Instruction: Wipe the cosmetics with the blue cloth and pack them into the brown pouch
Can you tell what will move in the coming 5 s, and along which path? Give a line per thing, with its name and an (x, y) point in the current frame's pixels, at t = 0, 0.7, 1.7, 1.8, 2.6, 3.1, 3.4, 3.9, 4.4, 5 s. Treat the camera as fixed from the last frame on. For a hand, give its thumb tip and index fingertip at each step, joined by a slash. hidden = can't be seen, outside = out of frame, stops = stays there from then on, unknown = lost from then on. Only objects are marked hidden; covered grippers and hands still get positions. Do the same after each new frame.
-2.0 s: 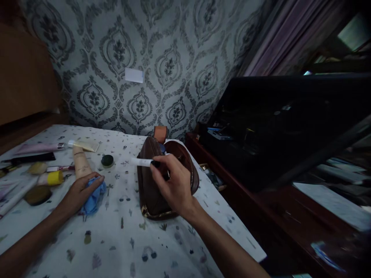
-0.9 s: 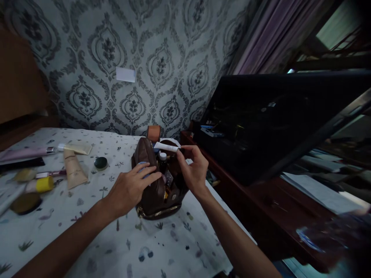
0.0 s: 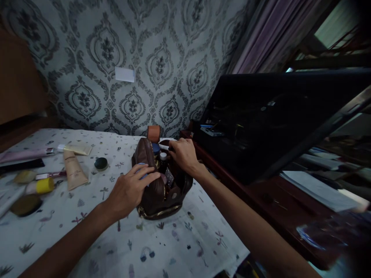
blue cloth: (142, 164) hidden hidden hidden (141, 165) hidden hidden hidden (94, 192) hidden
left hand: (139, 181)/(159, 175) (138, 181)/(159, 175) (138, 181)/(159, 174) (138, 181)/(160, 174) (139, 180)/(159, 173) (140, 180)/(158, 173) (141, 181)/(159, 172) (115, 195)/(131, 187) (91, 194)/(95, 192) (17, 163)/(21, 164)
right hand: (170, 150)/(170, 148) (173, 151)/(170, 152) (179, 148)/(178, 142) (178, 151)/(179, 143) (187, 165)/(183, 158) (168, 208)/(160, 203) (167, 207)/(159, 203) (137, 227)/(126, 227) (98, 221)/(83, 226) (101, 219)/(89, 219)

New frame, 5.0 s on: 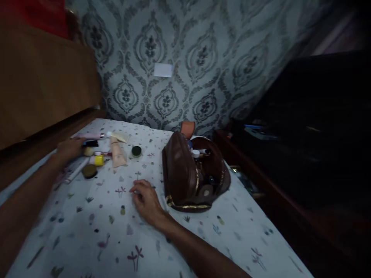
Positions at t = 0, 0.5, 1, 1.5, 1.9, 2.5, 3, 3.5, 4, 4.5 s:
blue cloth: hidden hidden (127, 182) (131, 190) (140, 179) (144, 178) (126, 181) (140, 178) (125, 179) (123, 179)
black tube with silver cap: (90, 144) (90, 133) (131, 158) (136, 167) (133, 168) (134, 169) (139, 175) (134, 172) (137, 175) (136, 175)
left hand: (88, 141)/(89, 142) (91, 136)/(85, 137) (140, 162)/(134, 163) (138, 167)/(134, 168) (140, 179)/(142, 177) (139, 183)/(149, 176) (125, 172)/(132, 167) (134, 179)/(145, 175) (120, 171)/(130, 164) (121, 169)/(129, 164)
right hand: (137, 196)/(129, 193) (135, 196)/(129, 192) (138, 184)/(138, 177) (143, 178)/(140, 184) (141, 181)/(139, 182) (143, 180)/(142, 181) (144, 180)/(144, 173) (145, 180)/(146, 176) (143, 182)/(145, 182) (145, 181)/(146, 177)

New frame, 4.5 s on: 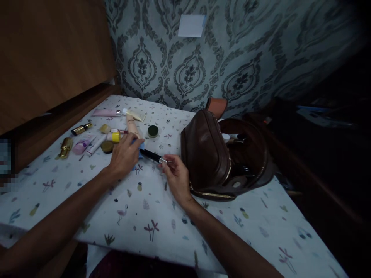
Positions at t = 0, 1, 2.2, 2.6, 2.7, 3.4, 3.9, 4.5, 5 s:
blue cloth: (139, 158) (157, 165) hidden (143, 158) (151, 160) (186, 157) (186, 162) stops
black tube with silver cap: (152, 156) (138, 155) (156, 158) (162, 156) (174, 158) (234, 160) (282, 156) (248, 152) (246, 154)
left hand: (137, 148)/(145, 143) (150, 160)/(162, 154) unknown
right hand: (162, 162)/(163, 158) (162, 162)/(161, 162) (169, 165)/(167, 160) (179, 175)/(176, 168) (190, 173)/(188, 167) (265, 179)/(267, 171) (306, 169)/(299, 167) (254, 153)/(256, 153) (259, 156)/(253, 147)

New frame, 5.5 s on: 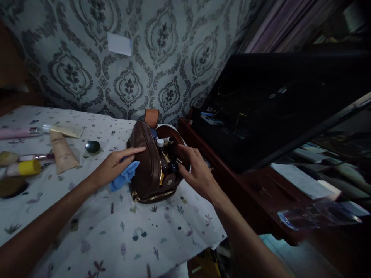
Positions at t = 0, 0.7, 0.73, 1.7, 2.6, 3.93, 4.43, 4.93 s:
blue cloth: (124, 177) (120, 179) (120, 179) hidden hidden hidden hidden outside
left hand: (136, 156)/(144, 149) (133, 159)/(141, 149) (133, 160)/(141, 149) (138, 166)/(155, 156) (94, 170)/(98, 168) unknown
right hand: (181, 164)/(177, 146) (177, 163)/(174, 153) (177, 164)/(172, 156) (169, 178)/(165, 169) (125, 207)/(109, 206) (97, 208)/(84, 212) (96, 213)/(85, 213) (102, 207)/(89, 208)

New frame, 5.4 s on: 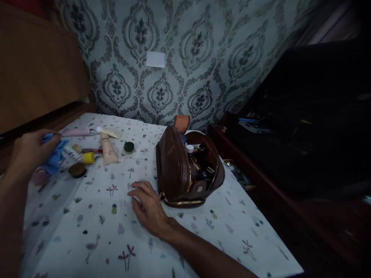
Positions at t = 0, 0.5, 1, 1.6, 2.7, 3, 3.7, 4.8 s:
blue cloth: (54, 157) (118, 179) (120, 181) (107, 180) hidden hidden (101, 159) (110, 179)
white cosmetic tube: (71, 151) (134, 179) (137, 180) (129, 184) (126, 186) (125, 186) (125, 185) (128, 183)
left hand: (59, 136)/(56, 137) (132, 160)/(132, 162) (135, 165)/(133, 167) (118, 160)/(117, 163) (103, 150)/(104, 148) (100, 149)/(101, 147) (102, 160)/(105, 157) (121, 177)/(115, 181)
right hand: (135, 199)/(125, 197) (135, 190)/(133, 181) (137, 187)/(135, 181) (136, 187)/(135, 183) (132, 189)/(136, 184) (132, 188)/(135, 184) (133, 186)/(133, 183) (133, 183)/(137, 187)

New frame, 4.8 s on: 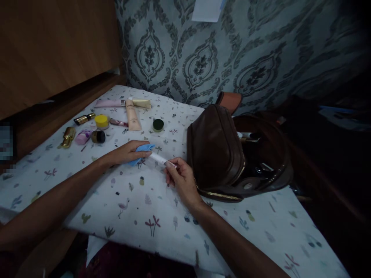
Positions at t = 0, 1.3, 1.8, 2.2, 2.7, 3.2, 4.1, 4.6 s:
blue cloth: (141, 153) (139, 152) (138, 152) (138, 152) (139, 153) (161, 173) (207, 172) (224, 164)
white cosmetic tube: (162, 161) (159, 158) (158, 159) (159, 159) (158, 160) (175, 155) (228, 158) (274, 138)
left hand: (152, 153)/(145, 156) (151, 147)/(143, 157) (151, 148)/(142, 156) (151, 147)/(142, 156) (152, 148)/(145, 153) (173, 166)/(169, 168) (232, 163)/(233, 151) (237, 166)/(243, 156)
right hand: (165, 162)/(167, 167) (166, 164)/(166, 163) (165, 165)/(166, 166) (167, 166)/(168, 167) (169, 163)/(166, 179) (168, 169)/(168, 170) (226, 182)/(227, 171) (271, 154)/(271, 150)

